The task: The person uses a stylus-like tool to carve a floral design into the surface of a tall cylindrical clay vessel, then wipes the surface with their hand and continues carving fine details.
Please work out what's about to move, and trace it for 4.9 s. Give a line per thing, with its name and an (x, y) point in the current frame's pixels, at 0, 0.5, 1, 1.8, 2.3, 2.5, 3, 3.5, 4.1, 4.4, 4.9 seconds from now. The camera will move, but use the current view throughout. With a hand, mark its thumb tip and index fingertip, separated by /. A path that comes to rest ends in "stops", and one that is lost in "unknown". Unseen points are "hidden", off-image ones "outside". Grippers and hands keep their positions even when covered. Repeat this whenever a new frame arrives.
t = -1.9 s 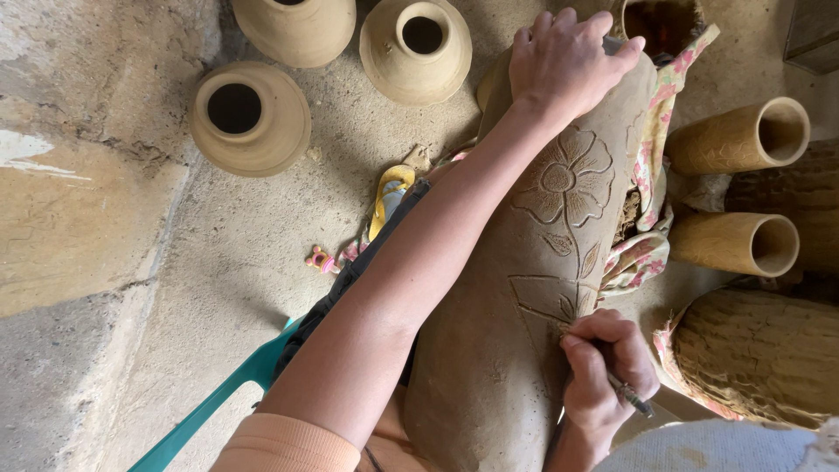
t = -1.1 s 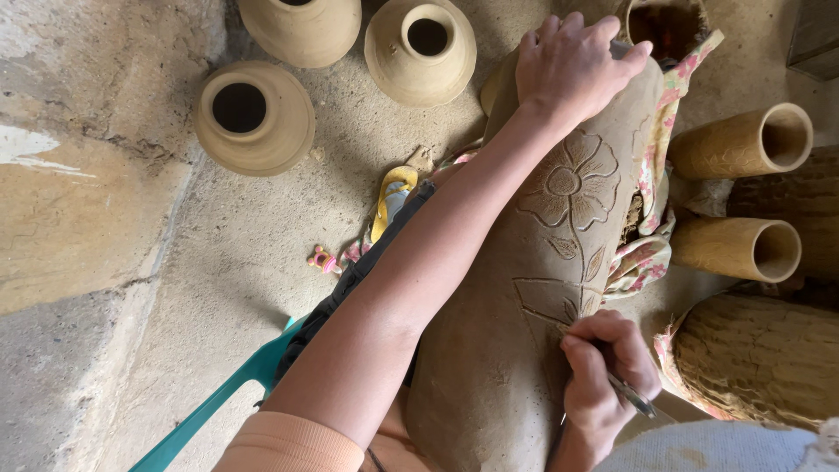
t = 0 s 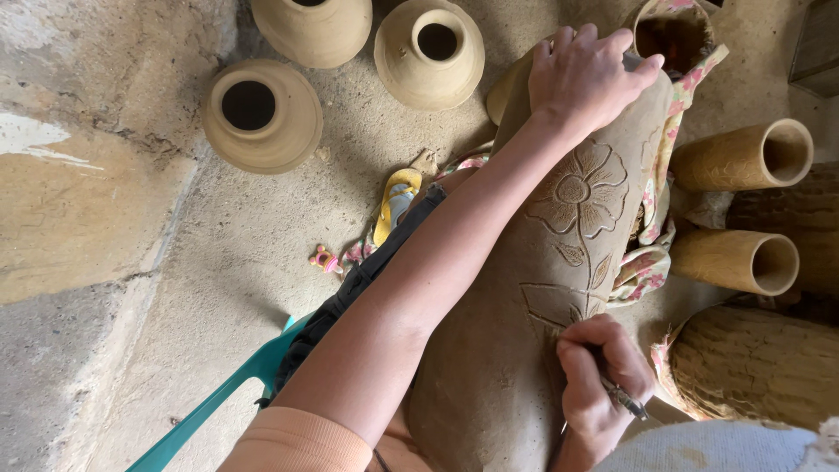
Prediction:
dark stylus carving tool: (610, 387) (607, 383) (601, 379) (605, 378) (612, 387) (717, 397) (641, 356) (633, 355) stops
left hand: (659, 65)/(621, 39) (657, 66)/(619, 44) (660, 64)/(621, 41) (661, 65)/(624, 40) (657, 66)/(622, 40) (651, 72)/(611, 56) (642, 74)/(597, 76) (645, 72)/(601, 66) stops
right hand: (574, 351)/(572, 344) (573, 347)/(568, 339) (568, 342)/(563, 333) (574, 344)/(566, 333) (581, 355)/(573, 355) (651, 361)/(654, 359) (600, 322)/(597, 312) (601, 323)/(593, 315) (597, 323)/(590, 317) (598, 321)/(589, 312) (596, 316)/(586, 310)

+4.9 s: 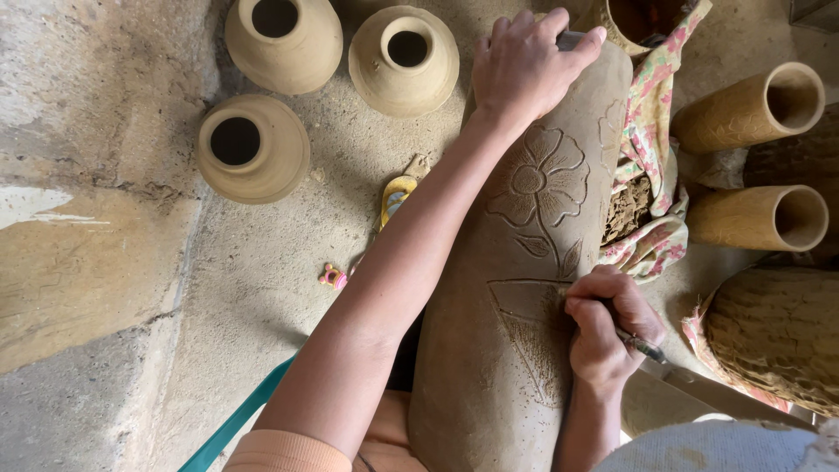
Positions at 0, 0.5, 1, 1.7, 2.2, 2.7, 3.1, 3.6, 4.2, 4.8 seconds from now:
dark stylus carving tool: (625, 336) (619, 334) (614, 343) (614, 342) (614, 337) (609, 332) (600, 324) (595, 322) stops
left hand: (600, 34)/(561, 33) (601, 35)/(559, 39) (600, 34)/(560, 38) (602, 31)/(562, 25) (603, 32)/(566, 18) (604, 31)/(565, 12) stops
right hand: (587, 299)/(576, 294) (586, 300)/(574, 294) (580, 305)/(564, 304) (575, 303)/(563, 295) (578, 305)/(561, 298) (571, 300)/(552, 298) (566, 297)/(549, 292) (559, 293)/(544, 287) (557, 296)/(537, 295) (551, 292)/(534, 286)

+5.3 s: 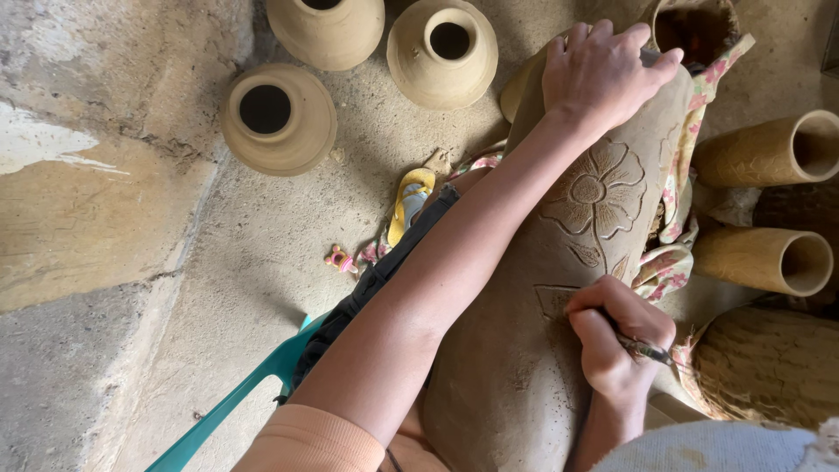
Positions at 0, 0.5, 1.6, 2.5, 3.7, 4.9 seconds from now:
dark stylus carving tool: (631, 344) (625, 339) (610, 334) (629, 338) (660, 377) (661, 404)
left hand: (678, 59)/(639, 36) (681, 58)/(641, 33) (685, 58)/(643, 31) (678, 59)/(639, 33) (643, 66)/(597, 89) (686, 63)/(625, 84)
right hand: (593, 306)/(575, 301) (589, 303)/(572, 300) (580, 303)/(564, 300) (602, 312)/(580, 307) (625, 352)/(626, 355) (619, 369)/(628, 366)

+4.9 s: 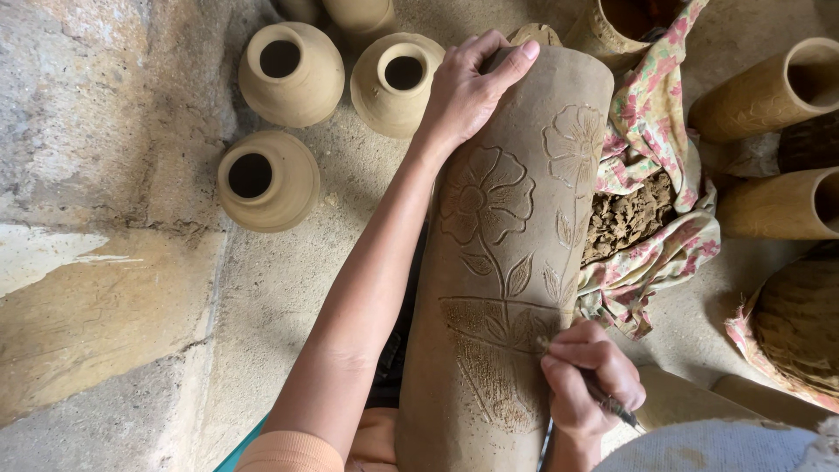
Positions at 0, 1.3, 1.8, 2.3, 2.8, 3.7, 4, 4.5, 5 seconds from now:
dark stylus carving tool: (599, 392) (603, 387) (605, 393) (604, 394) (612, 397) (597, 396) (591, 396) (636, 361) (628, 364)
right hand: (555, 363)/(561, 358) (565, 358)/(570, 358) (559, 366)/(567, 360) (564, 369)/(568, 362) (567, 368)/(573, 360) (553, 365)/(560, 357) (551, 365)/(555, 363) (591, 340)/(592, 338) (585, 336)/(587, 337)

